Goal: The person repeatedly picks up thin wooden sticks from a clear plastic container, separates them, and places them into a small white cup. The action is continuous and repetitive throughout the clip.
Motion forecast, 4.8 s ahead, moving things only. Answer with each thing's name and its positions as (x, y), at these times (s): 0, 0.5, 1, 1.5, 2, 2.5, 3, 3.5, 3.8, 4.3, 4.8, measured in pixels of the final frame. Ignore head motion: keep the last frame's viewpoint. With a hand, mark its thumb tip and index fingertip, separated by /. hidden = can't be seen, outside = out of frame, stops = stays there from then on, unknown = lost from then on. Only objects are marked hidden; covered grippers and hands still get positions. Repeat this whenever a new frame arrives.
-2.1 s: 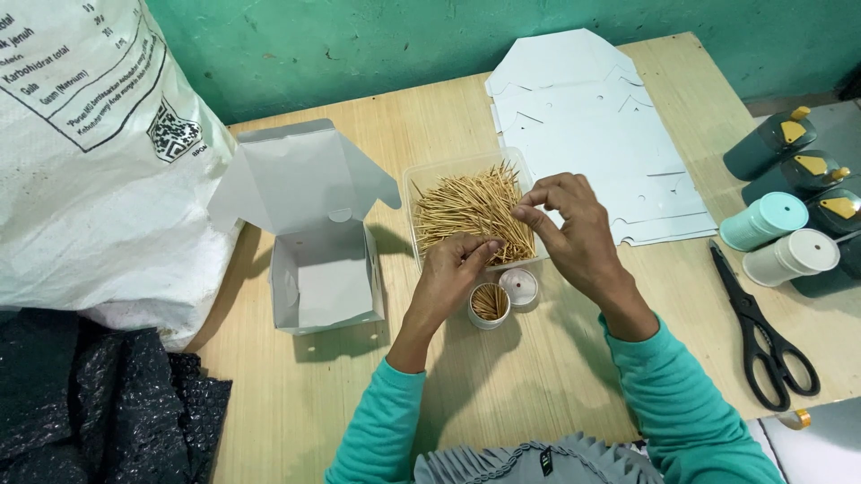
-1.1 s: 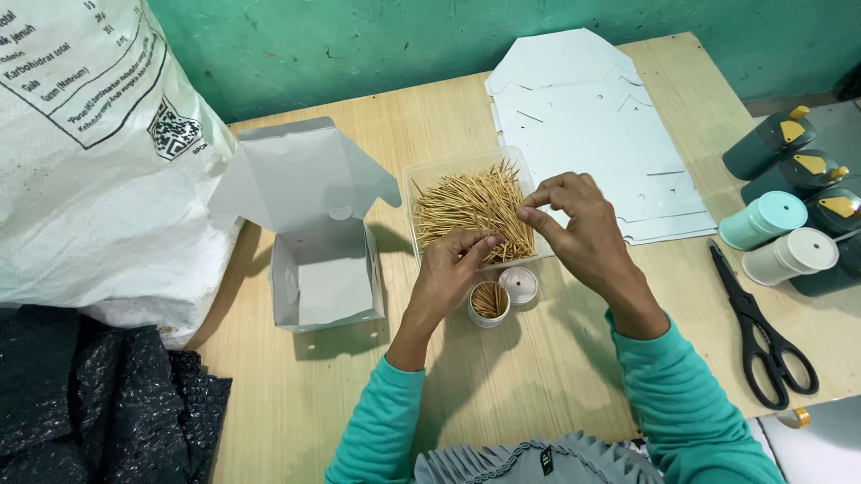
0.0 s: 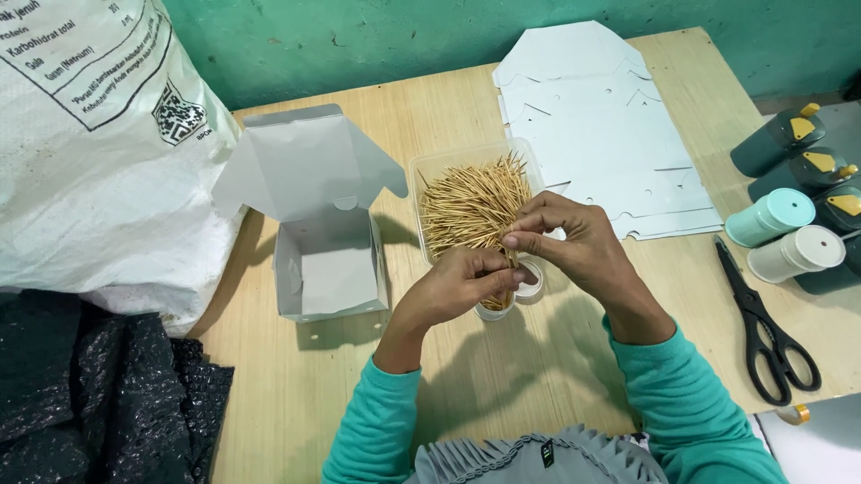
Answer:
small bunch of wooden toothpicks: (513, 259) (501, 274) (496, 290) hidden hidden hidden hidden hidden hidden hidden hidden
left hand: (525, 275)/(514, 291) (509, 280)/(506, 282) (476, 270)/(484, 265) (479, 250)/(485, 242) (491, 243)/(495, 229) (470, 230)/(476, 225) (469, 218)/(475, 206) (465, 225)/(472, 221) (466, 223)/(475, 220) (480, 223)/(488, 218) (469, 220)/(477, 214)
right hand: (504, 243)/(505, 236) (501, 267)/(501, 261) (494, 282)/(496, 278) (510, 240)/(517, 240) (499, 224)/(502, 224) (504, 216)/(511, 212) (510, 211)/(509, 207) (492, 206)/(498, 201) (493, 210)/(498, 207) (481, 192)/(480, 190) (497, 212)/(505, 216)

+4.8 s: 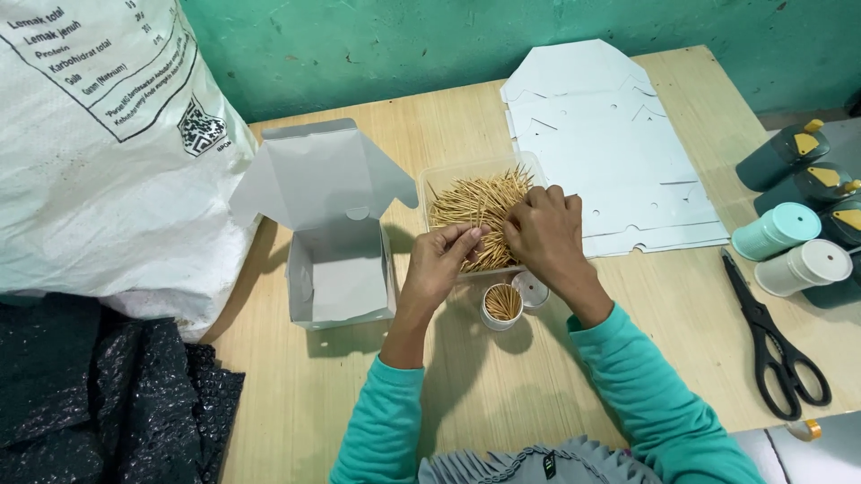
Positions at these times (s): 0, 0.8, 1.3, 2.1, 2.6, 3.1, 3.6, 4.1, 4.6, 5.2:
small bunch of wooden toothpicks: (482, 225) (499, 222) (502, 227) (502, 287) hidden hidden hidden hidden hidden hidden
left hand: (478, 231)/(486, 225) (496, 234)/(501, 224) (502, 237)/(509, 232) (500, 293)/(505, 284) (487, 267)/(492, 264) (484, 258)/(489, 255) (474, 245)/(481, 239) (478, 231)/(481, 227) (473, 229)/(480, 225) (483, 230)/(489, 222)
right hand: (505, 224)/(513, 227) (502, 199)/(500, 203) (504, 203)/(503, 200) (502, 268)/(502, 268) (519, 283)/(522, 284) (506, 232)/(511, 234) (500, 234)/(504, 233) (494, 213)/(497, 211) (498, 224)/(504, 225) (497, 200)/(497, 195)

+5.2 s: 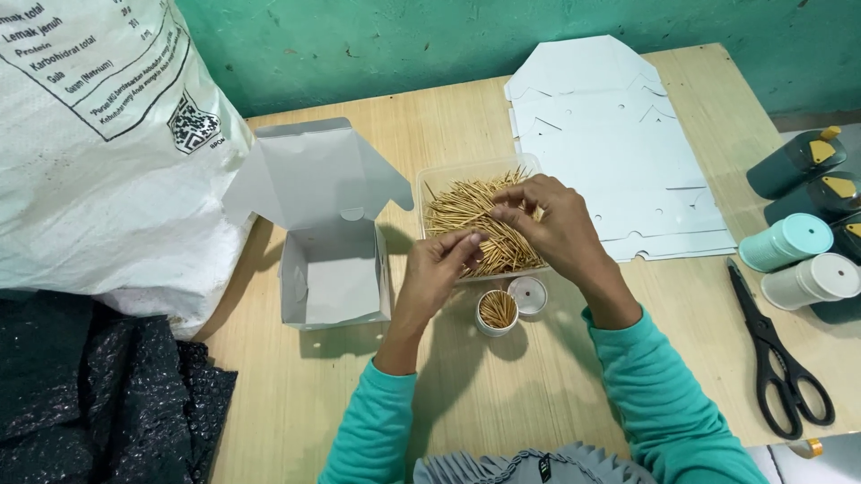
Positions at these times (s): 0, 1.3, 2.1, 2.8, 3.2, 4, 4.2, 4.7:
small bunch of wooden toothpicks: (483, 226) (473, 229) (488, 230) (501, 271) (494, 297) hidden hidden hidden
left hand: (478, 237)/(485, 229) (471, 236)/(478, 229) (485, 242)/(494, 231) (498, 278)/(509, 273) (490, 305)/(490, 308) (488, 287)/(495, 280) (491, 273)/(501, 269) (487, 258)/(496, 248)
right hand: (492, 207)/(492, 201) (504, 240)/(506, 240) (495, 209)/(498, 213) (492, 252)/(490, 244) (492, 278)/(491, 274) (534, 283)/(537, 277) (530, 258)/(547, 253) (516, 245)/(526, 241)

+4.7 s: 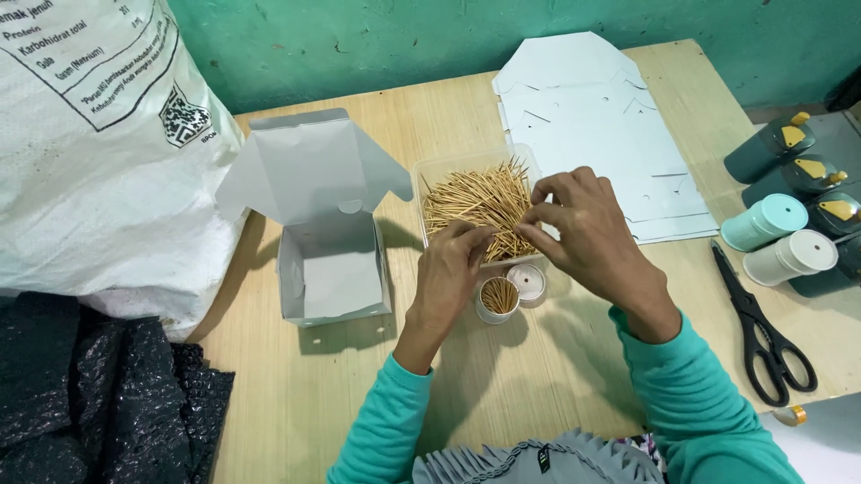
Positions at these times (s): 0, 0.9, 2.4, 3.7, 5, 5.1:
small bunch of wooden toothpicks: hidden (499, 218) (493, 213) (494, 220) (500, 289) (498, 293)
left hand: (489, 242)/(497, 232) (499, 233)/(508, 219) (491, 231)/(501, 221) (496, 231)/(504, 220) (487, 277)/(495, 272) (483, 273)/(494, 267)
right hand: (518, 227)/(527, 224) (500, 201)/(499, 198) (506, 179)/(503, 184) (492, 201)/(493, 202) (510, 291)/(512, 283) (509, 292)/(509, 284)

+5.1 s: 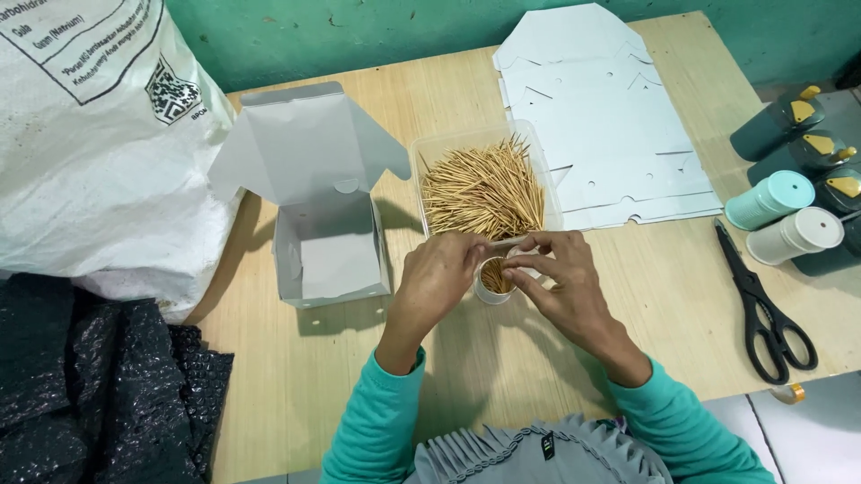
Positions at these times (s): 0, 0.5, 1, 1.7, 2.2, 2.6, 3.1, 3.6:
small bunch of wooden toothpicks: hidden hidden hidden (432, 196) (439, 194) (467, 193) (463, 199) (477, 195)
left hand: (482, 253)/(492, 247) (455, 229)/(465, 225) (456, 216)/(464, 211) (436, 192)/(441, 194) (436, 197)/(445, 192) (463, 208)/(472, 197) (469, 208)/(472, 202) (479, 209)/(486, 202)
right hand: (507, 272)/(508, 264) (495, 233)/(496, 229) (482, 200)/(483, 197) (469, 210)/(470, 207) (472, 199)/(473, 200) (473, 183)/(465, 178) (487, 203)/(489, 203) (476, 176)/(475, 177)

